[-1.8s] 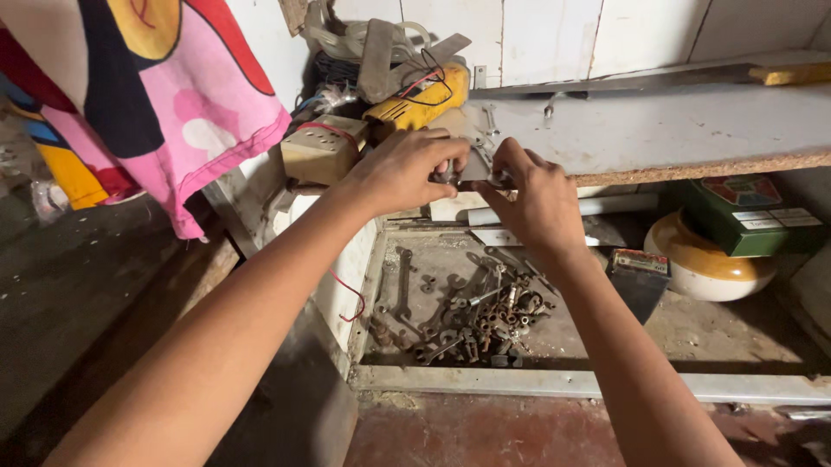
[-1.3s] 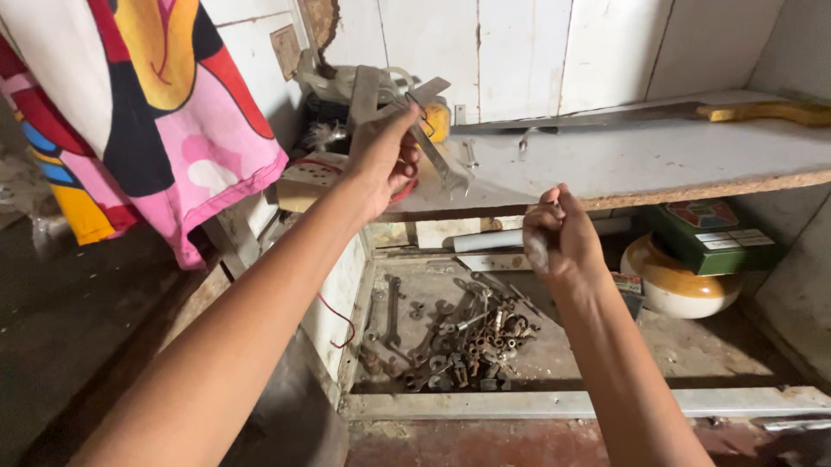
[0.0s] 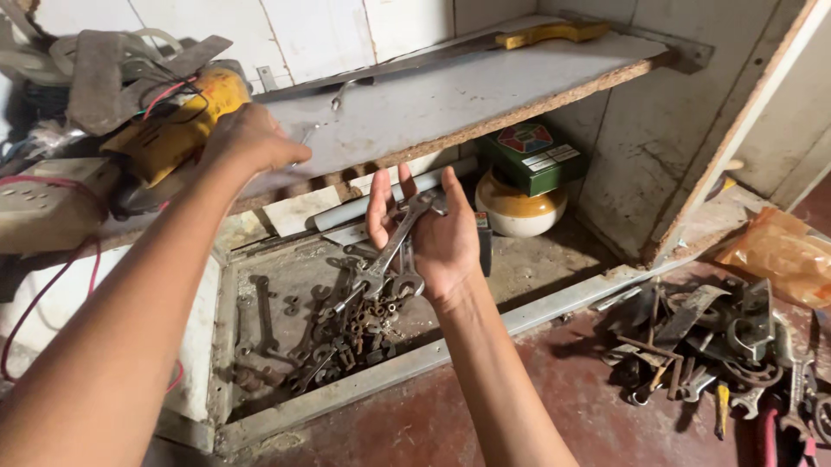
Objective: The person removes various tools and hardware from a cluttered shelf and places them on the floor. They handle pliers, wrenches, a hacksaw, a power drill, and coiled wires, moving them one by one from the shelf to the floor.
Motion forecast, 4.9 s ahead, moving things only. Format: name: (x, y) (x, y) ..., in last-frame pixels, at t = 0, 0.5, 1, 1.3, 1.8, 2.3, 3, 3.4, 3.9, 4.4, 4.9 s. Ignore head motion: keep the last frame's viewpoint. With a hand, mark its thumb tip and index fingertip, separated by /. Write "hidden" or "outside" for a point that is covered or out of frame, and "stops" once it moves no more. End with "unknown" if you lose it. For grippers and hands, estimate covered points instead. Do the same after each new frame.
bunch of steel wrenches: (400, 241) (407, 223) (417, 230) (424, 221) (430, 218) (506, 237) (606, 331) (621, 310) (632, 317) stops
small steel wrench: (309, 134) (387, 221) (406, 216) (415, 210) (425, 215) (517, 231) hidden hidden hidden hidden hidden
curved metal hook: (341, 95) (341, 95) (341, 95) (336, 80) (349, 110) (495, 124) (631, 315) (634, 304) hidden hidden hidden
left hand: (307, 154)/(281, 142) (337, 159)/(339, 161) (340, 117)/(323, 99) (334, 101)/(319, 93) (347, 128)/(323, 127) (480, 139)/(474, 150) (636, 351)/(630, 357) (647, 331)/(646, 334) (664, 330)/(670, 319) (544, 293)/(551, 275) (275, 170)/(258, 132)
right hand: (451, 167)/(404, 165) (459, 164)/(426, 163) (464, 155)/(428, 146) (477, 152)/(441, 142) (496, 152)/(460, 146) (613, 179)/(569, 166) (697, 285)/(664, 285) (674, 332)/(702, 328) (703, 344)/(723, 332) (662, 268)/(666, 252) (326, 177)/(318, 140)

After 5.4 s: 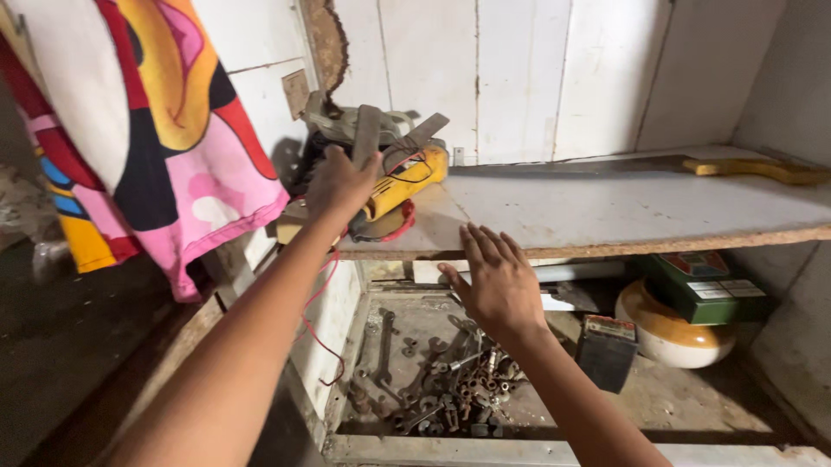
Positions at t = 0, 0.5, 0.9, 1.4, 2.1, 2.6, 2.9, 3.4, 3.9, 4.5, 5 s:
pair of flat metal bars: (383, 140) (377, 144) (396, 147) (601, 217) outside outside outside outside hidden hidden hidden
clear plastic tubing: (344, 123) (344, 123) (344, 123) (344, 123) (344, 123) (344, 123) (344, 123) (344, 123) (344, 123) (366, 125) (353, 98)
coil of black wire: (318, 149) (318, 149) (318, 149) (318, 149) (318, 149) (318, 149) (318, 149) (318, 149) (318, 149) (318, 149) (385, 130)
left hand: (377, 154)/(341, 160) (386, 157)/(383, 165) (420, 194)/(391, 187) (594, 251)/(584, 251) outside outside outside (549, 276)/(551, 251) (359, 178)/(337, 142) (345, 174)/(366, 129) (351, 146)/(353, 111)
right hand: (444, 266)/(469, 226) (441, 265)/(467, 225) (464, 248)/(471, 241) (667, 264)/(617, 258) outside outside outside (588, 289)/(597, 260) (411, 204)/(413, 168) (412, 212)/(425, 197) (408, 198)/(413, 184)

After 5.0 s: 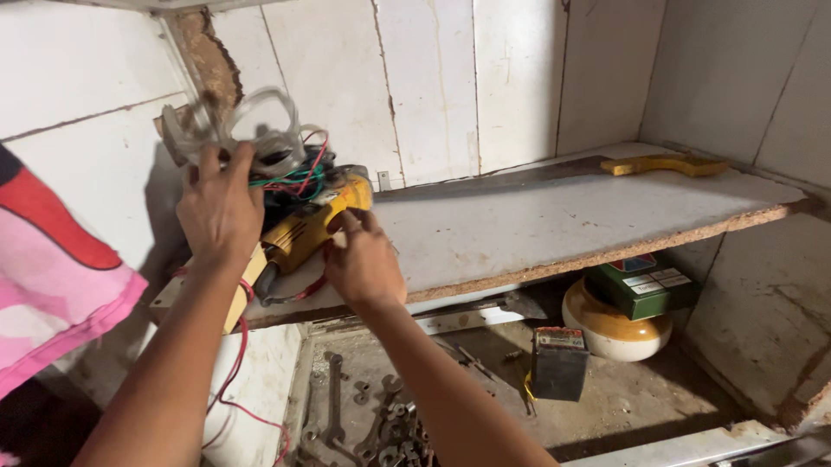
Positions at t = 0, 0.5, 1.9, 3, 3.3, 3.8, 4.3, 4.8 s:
clear plastic tubing: (247, 136) (301, 174) (328, 245) (383, 253) (419, 251) (374, 215) (368, 215) (377, 211)
coil of black wire: (288, 175) (306, 201) (309, 224) (333, 228) (345, 233) stops
left hand: (255, 191)/(249, 152) (307, 242)/(302, 200) (294, 195)/(271, 180) (344, 246)/(328, 222) (331, 181)/(315, 176) (308, 194)/(288, 170) (299, 203)/(291, 176) (333, 189)/(327, 172)
right hand: (330, 245)/(334, 226) (366, 237)/(353, 220) (374, 270)/(350, 227) (440, 232)/(431, 249) (462, 190)/(452, 214) (442, 204)/(438, 231) (397, 230)/(406, 233) (393, 248)/(412, 237)

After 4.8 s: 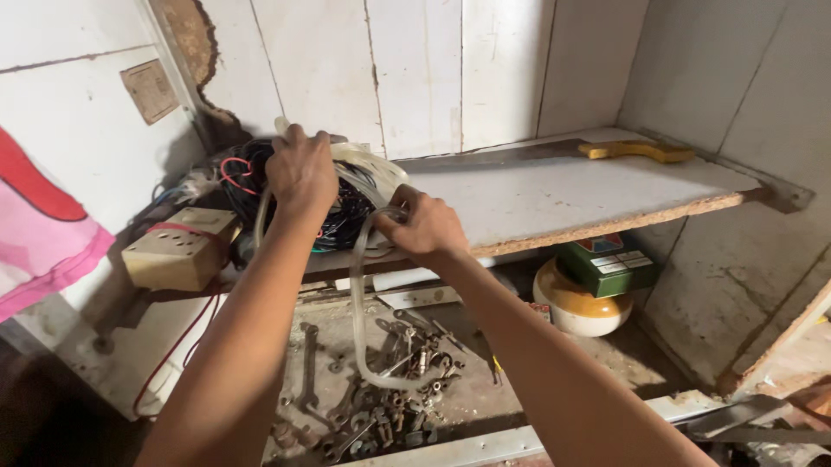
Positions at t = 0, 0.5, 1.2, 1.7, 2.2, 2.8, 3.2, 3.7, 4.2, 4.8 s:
clear plastic tubing: (364, 182) (416, 174) outside outside outside outside stops
coil of black wire: (318, 201) (318, 201) (318, 201) (318, 201) (318, 201) (318, 201) (318, 201) (310, 198) (320, 182) (585, 258)
left hand: (321, 161)/(315, 144) (365, 136)/(346, 104) outside outside outside outside/(687, 432) (385, 279)/(412, 217) (271, 179)/(229, 192) (303, 162)/(238, 136) (538, 205)/(529, 184)
right hand: (378, 220)/(396, 211) (440, 223)/(440, 231) outside outside outside (815, 464)/outside (465, 294)/(473, 252) (366, 301)/(386, 237) (371, 305)/(392, 240) (694, 329)/(622, 298)

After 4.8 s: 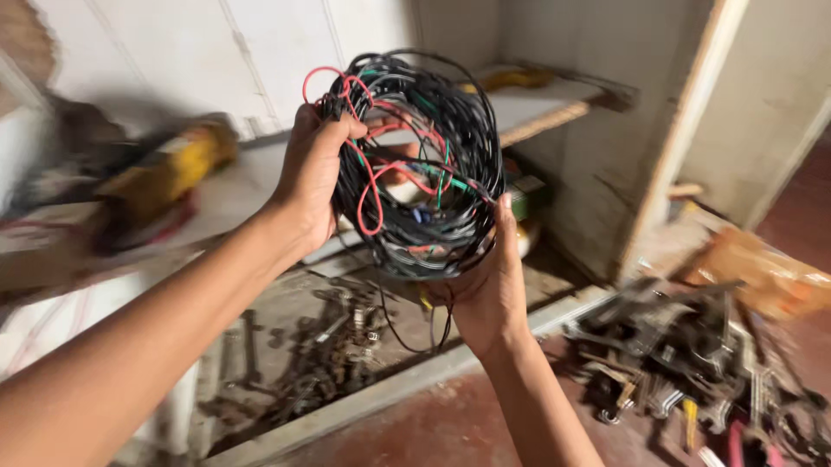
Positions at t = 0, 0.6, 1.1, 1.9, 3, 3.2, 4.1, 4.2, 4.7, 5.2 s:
coil of black wire: (415, 169) (675, 356) outside outside hidden hidden hidden hidden hidden hidden
cream socket box with red wire: (49, 246) hidden hidden hidden (11, 236) (19, 239) (58, 210) (74, 189) (323, 275) (427, 275)
left hand: (360, 128)/(356, 113) (623, 334)/(629, 324) outside (536, 286)/(528, 273) (161, 185)/(109, 162) (171, 196)/(120, 174) (103, 209)/(2, 152) (114, 189)/(26, 130) (325, 242)/(334, 199) (399, 335)/(409, 356)
right hand: (505, 208)/(457, 197) (809, 383)/(768, 366) outside (658, 282)/(662, 279) (221, 219)/(244, 187) (220, 218)/(243, 186) (220, 219)/(245, 187) (218, 212)/(242, 181) (370, 253)/(356, 263) (460, 278)/(444, 280)

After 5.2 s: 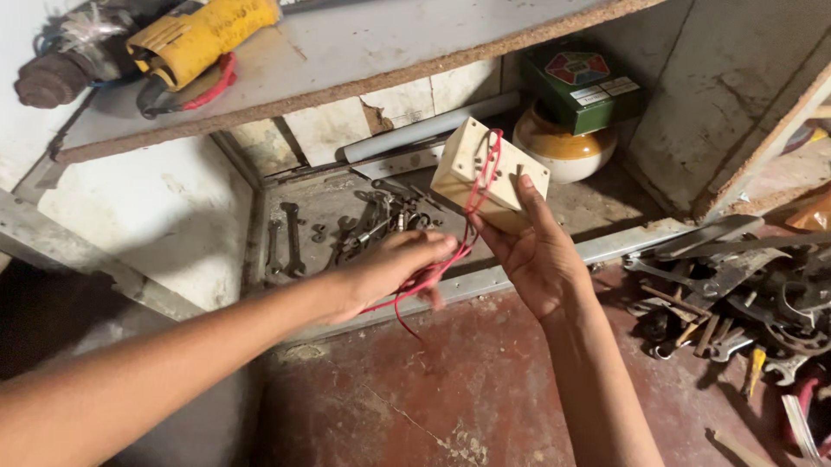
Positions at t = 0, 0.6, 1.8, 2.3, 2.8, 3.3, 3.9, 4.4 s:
cream socket box with red wire: (490, 175) (460, 210) (433, 200) (462, 192) (516, 250) (573, 313) (580, 307) (546, 271)
left hand: (447, 243)/(453, 265) (426, 260)/(407, 260) (434, 249)/(437, 255) (432, 223)/(422, 225) (506, 294)/(505, 222) (547, 329)/(551, 283) (568, 339)/(555, 269) (453, 220)/(448, 181)
right hand: (528, 182)/(503, 183) (470, 212)/(488, 193) (466, 199)/(463, 183) (492, 186)/(481, 178) (545, 232)/(515, 235) (615, 293)/(613, 294) (616, 299)/(621, 297) (510, 175)/(513, 158)

